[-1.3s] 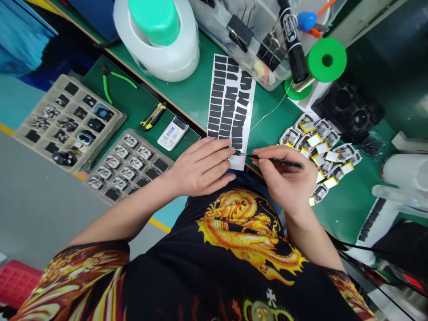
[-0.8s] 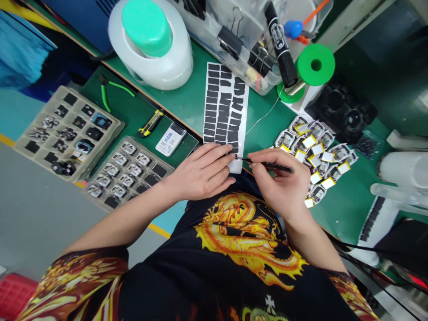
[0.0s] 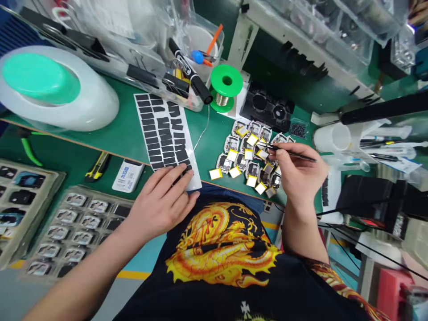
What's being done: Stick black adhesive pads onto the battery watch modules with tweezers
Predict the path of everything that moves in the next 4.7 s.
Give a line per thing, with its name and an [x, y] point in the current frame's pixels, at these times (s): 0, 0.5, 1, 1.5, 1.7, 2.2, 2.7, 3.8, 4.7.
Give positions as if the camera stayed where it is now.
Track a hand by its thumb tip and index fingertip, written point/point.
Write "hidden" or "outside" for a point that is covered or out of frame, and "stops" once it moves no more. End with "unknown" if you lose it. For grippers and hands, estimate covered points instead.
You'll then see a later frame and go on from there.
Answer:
black tweezers: [289, 152] [276, 156] [272, 158] [273, 159] [278, 156] [278, 157] [283, 155] [278, 157] [324, 158]
black adhesive pad: [261, 145] [251, 148] [251, 147] [253, 146] [254, 147] [250, 147] [250, 145] hidden hidden
left hand: [195, 195]/[186, 201] [237, 188]/[227, 190] [247, 179]/[238, 174] [243, 170]/[239, 169] [245, 170]/[240, 169] [249, 169]/[242, 164] [251, 168]/[242, 165] [250, 168]/[241, 165] [252, 168]/[245, 165]
right hand: [277, 149]/[278, 145] [264, 152]/[262, 150] [261, 153]/[258, 152] [262, 154]/[257, 153] [267, 151]/[262, 150] [265, 152]/[260, 152] [270, 150]/[268, 148] [266, 152]/[262, 152] [309, 153]/[308, 153]

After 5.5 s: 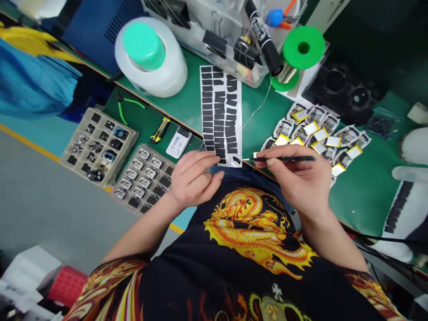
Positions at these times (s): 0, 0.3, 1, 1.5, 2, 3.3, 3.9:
black tweezers: [280, 159] [269, 158] [263, 156] [265, 155] [264, 158] [263, 163] [284, 162]
black adhesive pad: [237, 160] [237, 160] [237, 160] [237, 160] [237, 158] [240, 156] [260, 155]
left hand: [219, 174]/[208, 185] [221, 176]/[212, 186] [225, 175]/[213, 184] [228, 176]/[218, 184] [231, 177]/[221, 183] [232, 174]/[226, 178] [234, 174]/[230, 178]
right hand: [264, 157]/[265, 156] [255, 156]/[256, 154] [251, 154]/[253, 154] [253, 154]/[254, 152] [254, 159]/[251, 156] [256, 163]/[248, 161] [269, 160]/[267, 158]

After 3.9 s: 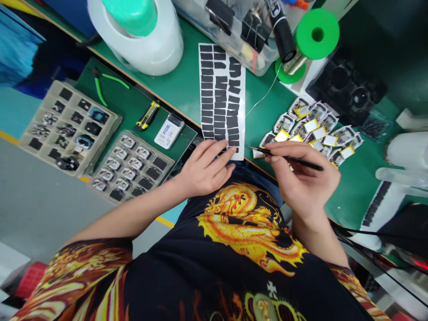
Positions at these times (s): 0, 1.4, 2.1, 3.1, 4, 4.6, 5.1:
black tweezers: [288, 158] [364, 172] [342, 167] [335, 166] [334, 167] [333, 172] [350, 176]
black adhesive pad: [257, 150] [307, 157] [293, 150] [290, 150] [288, 153] [290, 152] hidden
left hand: [230, 169]/[226, 172] [304, 179]/[286, 173] [305, 173]/[291, 168] [302, 168]/[295, 167] [300, 169]/[293, 167] [304, 166]/[291, 164] [305, 170]/[294, 165]
right hand: [270, 156]/[270, 153] [351, 162]/[349, 161] [330, 165]/[326, 159] [320, 168]/[320, 160] [319, 167]/[320, 159] [320, 168]/[321, 159] [336, 167]/[338, 159]

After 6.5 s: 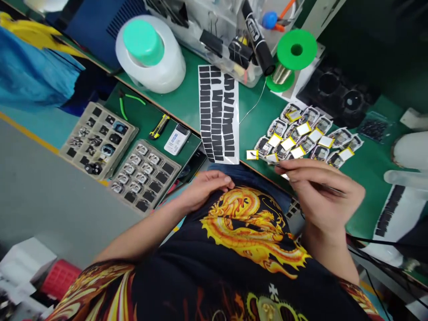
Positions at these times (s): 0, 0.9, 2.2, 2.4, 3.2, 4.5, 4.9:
black tweezers: [308, 178] [268, 167] [261, 156] [260, 156] [289, 156] [320, 158] [346, 168]
white sheet of black adhesive pads: [219, 114] [219, 114] [217, 111] [217, 109] [216, 118] [212, 122] [212, 125]
black adhesive pad: hidden hidden [229, 159] [230, 159] [258, 152] [281, 150] [303, 158]
left hand: [234, 181]/[231, 186] [226, 171]/[225, 172] [229, 160]/[231, 163] [229, 158]/[232, 162] [230, 160]/[228, 164] [204, 159]/[209, 166] [197, 147]/[201, 149]
right hand: [282, 176]/[282, 179] [255, 168]/[250, 174] [254, 159]/[246, 163] [252, 160]/[246, 164] [272, 153]/[268, 160] [301, 155]/[302, 158] [324, 163]/[330, 165]

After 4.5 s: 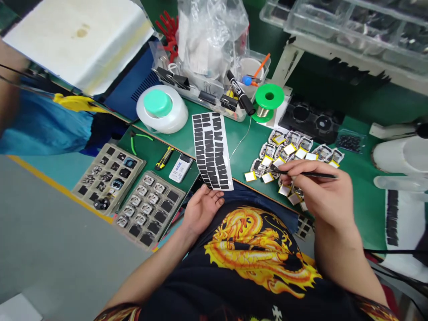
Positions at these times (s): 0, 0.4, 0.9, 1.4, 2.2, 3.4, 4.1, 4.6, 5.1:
black tweezers: [304, 174] [329, 181] [331, 183] [378, 188] [352, 197] [346, 193] [362, 190] [371, 192] [341, 203]
black adhesive pad: [273, 169] [294, 174] [295, 175] [331, 173] [320, 181] [314, 181] [327, 174] [332, 173] [312, 171]
left hand: [208, 184]/[212, 190] [200, 174]/[204, 175] [207, 173]/[204, 173] [202, 164]/[203, 163] [246, 174]/[235, 165] [311, 202]/[309, 191] [314, 198]/[307, 191] [316, 199]/[314, 187] [302, 205]/[301, 197]
right hand: [290, 173]/[290, 176] [310, 177]/[315, 179] [313, 180]/[315, 182] [355, 178]/[356, 176] [339, 189]/[336, 182] [327, 185]/[323, 181] [339, 180]/[335, 177] [348, 179]/[342, 177] [308, 193]/[323, 185]

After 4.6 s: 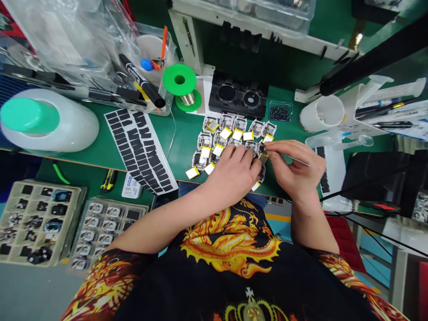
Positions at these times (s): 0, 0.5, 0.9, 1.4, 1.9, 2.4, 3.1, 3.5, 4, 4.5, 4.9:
black tweezers: [288, 156] [259, 176] [168, 179] [165, 176] [165, 177] [163, 178] [164, 178] [165, 178] [166, 178] [166, 181] [190, 191]
black adhesive pad: [261, 146] [237, 151] [153, 147] [151, 147] [152, 148] [151, 148] [152, 149] [154, 150] [155, 151] [157, 151] hidden
left hand: [258, 174]/[255, 163] [242, 185]/[242, 177] [143, 172]/[143, 165] [139, 171]/[137, 163] [140, 172]/[136, 166] [145, 170]/[145, 174] [154, 169]/[155, 175] [153, 167]/[151, 174] [154, 167]/[155, 173] [156, 167]/[160, 170] [157, 171]/[152, 177]
right hand: [271, 148]/[264, 148] [242, 172]/[235, 165] [175, 179]/[135, 176] [166, 176]/[142, 169] [164, 175]/[147, 170] [162, 177]/[147, 170] [161, 177]/[149, 171] [164, 177]/[151, 170] [164, 178]/[150, 171] [166, 180]/[152, 176] [187, 193]/[169, 184]

